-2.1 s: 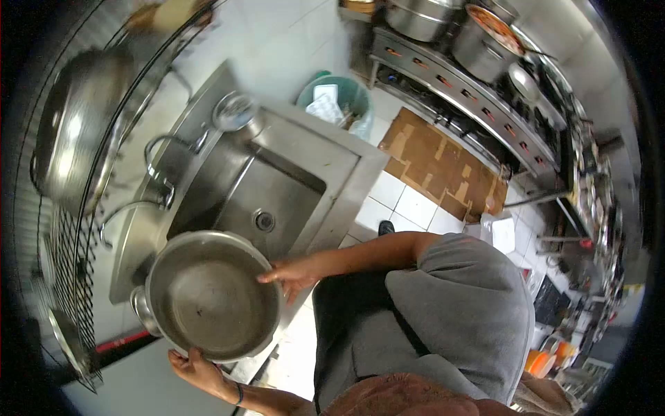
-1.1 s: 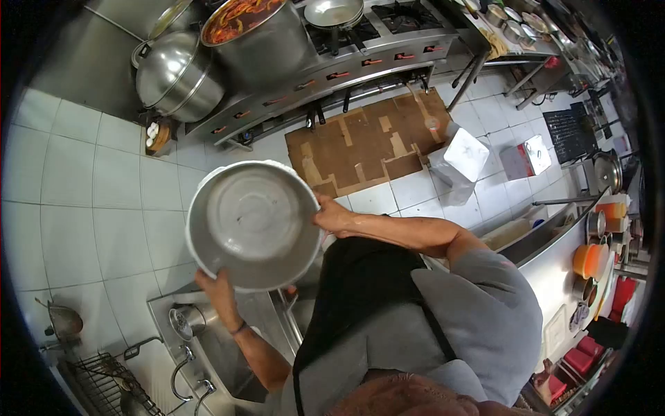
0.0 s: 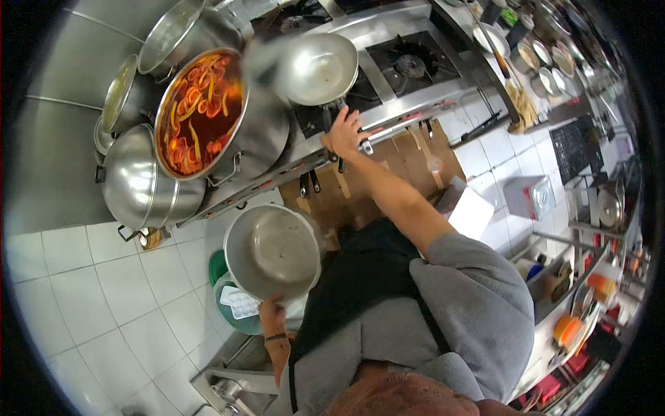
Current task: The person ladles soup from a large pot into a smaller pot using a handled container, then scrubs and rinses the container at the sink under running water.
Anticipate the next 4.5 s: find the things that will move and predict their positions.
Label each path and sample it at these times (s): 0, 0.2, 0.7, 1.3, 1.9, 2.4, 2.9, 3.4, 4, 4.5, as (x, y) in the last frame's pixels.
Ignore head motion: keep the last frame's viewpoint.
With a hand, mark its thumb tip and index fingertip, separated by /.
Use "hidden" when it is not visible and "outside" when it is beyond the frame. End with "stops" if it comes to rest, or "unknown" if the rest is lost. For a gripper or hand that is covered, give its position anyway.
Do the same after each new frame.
smaller aluminum pot: (272, 253) (280, 248) (292, 246) (294, 235) (315, 168) (337, 75) (322, 73) (316, 71) (313, 78) (313, 78)
stacked frying pans with black handles: (318, 69) (316, 69) (328, 70) (281, 5) stops
long wooden stirring paddle: hidden hidden hidden (264, 39) (264, 39) (264, 39) (264, 39) (264, 39) (257, 44) (213, 78)
left hand: (277, 298)/(274, 295) (296, 297)/(292, 292) (322, 292)/(313, 288) (314, 277)/(309, 273) (321, 221)/(311, 214) (329, 111)/(326, 107) (322, 102)/(314, 97) (318, 98)/(312, 98) (298, 171)/(298, 160) (207, 127)/(182, 113)
right hand: (326, 139)/(349, 107) (349, 131)/(360, 118) (376, 131)/(377, 128) (319, 34)/(321, 35) (353, 35)/(353, 26) (442, 117)/(444, 113) (445, 138)/(447, 135) (412, 138)/(411, 132) (262, 28)/(257, 16) (192, 84)/(186, 76)

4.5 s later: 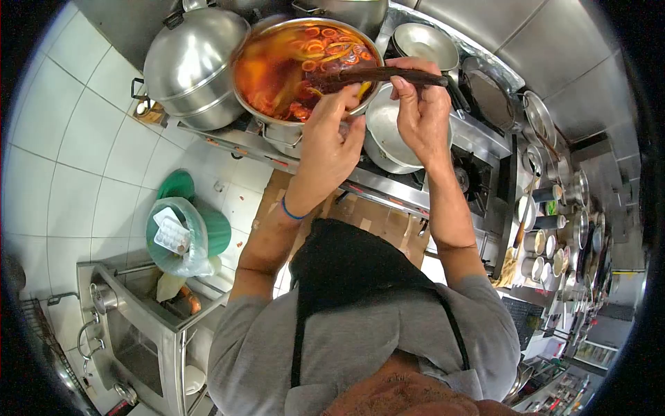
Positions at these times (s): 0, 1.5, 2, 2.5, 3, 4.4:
long wooden stirring paddle: (376, 75) (204, 120) stops
steel saucepan with long handle: hidden (559, 171) (559, 171) (559, 171) (577, 174) (395, 42)
left hand: (360, 117)/(357, 85) (386, 173)/(387, 149) (387, 232)/(388, 220) (413, 233)/(408, 224) (430, 217)/(426, 210) (305, 287)/(303, 283)
right hand: (394, 81)/(399, 71) (459, 242)/(461, 237) (581, 233)/(577, 231) (566, 202)/(563, 202) (584, 195)/(583, 197) (462, 75)/(460, 78)

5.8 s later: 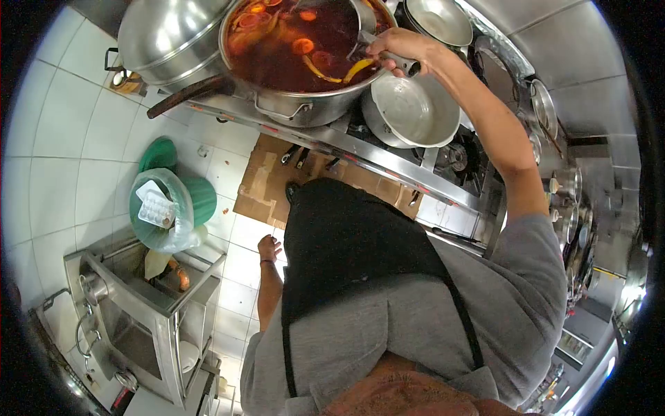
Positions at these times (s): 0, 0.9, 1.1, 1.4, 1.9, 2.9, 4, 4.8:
steel saucepan with long handle: (338, 26) (333, 25) (336, 21) (346, 19) (445, 54) (423, 107) stops
left hand: (275, 237)/(273, 233) (288, 260)/(286, 261) (283, 256)/(283, 259) (279, 254)/(282, 256) (282, 241)/(284, 241) (288, 258)/(290, 255) (304, 127)/(309, 124) (308, 112)/(312, 112)
right hand: (368, 53)/(375, 57) (376, 52)/(379, 58) (382, 53)/(388, 60) (397, 58)/(395, 63) (500, 102)/(490, 108) (451, 135)/(453, 139) (435, 142)/(437, 143) (439, 145)/(440, 147)

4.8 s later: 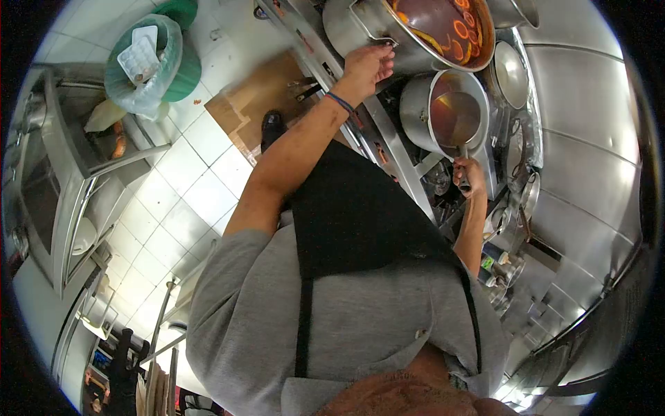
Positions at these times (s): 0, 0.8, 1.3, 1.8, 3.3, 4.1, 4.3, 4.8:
steel saucepan with long handle: (457, 119) (460, 116) (466, 123) (479, 112) (459, 112) (453, 115) (452, 112) (459, 117)
left hand: (389, 48)/(390, 50) (392, 52)/(393, 51) (301, 87)/(300, 89) (232, 135)/(231, 140) (243, 145)/(242, 147) (265, 182)/(267, 173) (290, 172)/(288, 168) (271, 148)/(270, 146)
right hand: (459, 158)/(459, 160) (454, 166)/(459, 159) (443, 168)/(454, 161) (451, 148)/(453, 151) (454, 169)/(453, 157) (464, 173)/(456, 159) (461, 173)/(454, 159) (458, 171)/(452, 159)

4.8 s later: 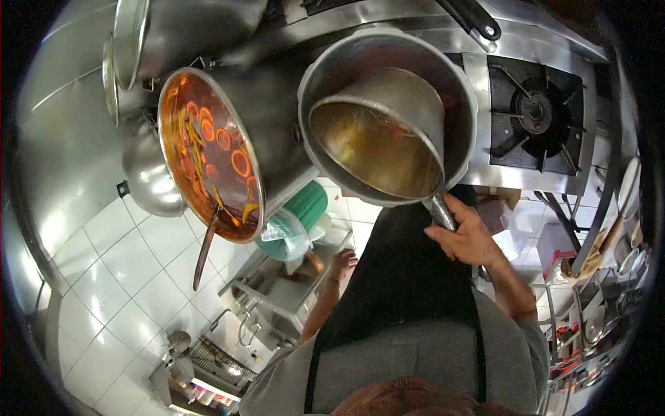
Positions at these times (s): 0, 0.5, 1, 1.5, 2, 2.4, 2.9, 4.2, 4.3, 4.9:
steel saucepan with long handle: (379, 135) (230, 224) (184, 197) (195, 217) (193, 233) (187, 249) (174, 295) (342, 195) (342, 197) (296, 226)
left hand: (351, 255)/(353, 249) (342, 244)/(346, 240) (350, 246)/(352, 245) (348, 244)/(350, 241) (354, 248)/(354, 248) (348, 242)/(347, 243) (352, 237)/(353, 238) (361, 230)/(363, 232) (358, 229)/(360, 230) (349, 233)/(351, 233)
right hand: (432, 231)/(432, 198) (323, 319)/(331, 278) (236, 225)/(217, 207) (226, 236)/(235, 237) (212, 246)/(220, 243) (219, 264)/(222, 262) (230, 343)/(226, 330) (395, 256)/(401, 252) (394, 259)/(400, 251) (394, 293)/(393, 290)

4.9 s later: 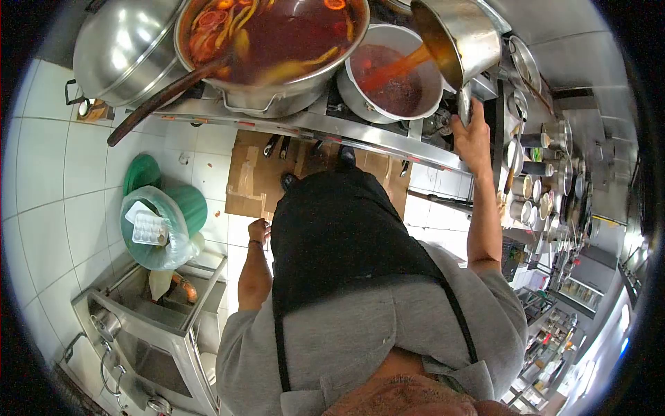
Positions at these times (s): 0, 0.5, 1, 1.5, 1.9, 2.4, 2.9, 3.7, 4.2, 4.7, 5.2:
steel saucepan with long handle: (455, 37) (426, 50) outside (278, 4) (257, 9) (282, 9) outside (421, 59) (410, 79) (420, 66) (453, 45)
left hand: (264, 220)/(267, 220) (263, 219)/(266, 219) (268, 225)/(272, 225) (276, 241)/(277, 240) (276, 233)/(280, 234) (288, 233)/(289, 234) (283, 223)/(285, 224) (273, 205)/(277, 205) (278, 220)/(281, 220) (279, 206)/(282, 206) (283, 199)/(285, 202)
right hand: (458, 115)/(468, 97) (437, 119)/(439, 118) (353, 14)/(368, 11) (309, 17)/(322, 22) (291, 13)/(300, 16) (324, 14)/(332, 16) (382, 21)/(389, 27) (463, 95)/(466, 102) (436, 111)/(441, 116) (443, 114)/(441, 108) (468, 117)/(474, 99)

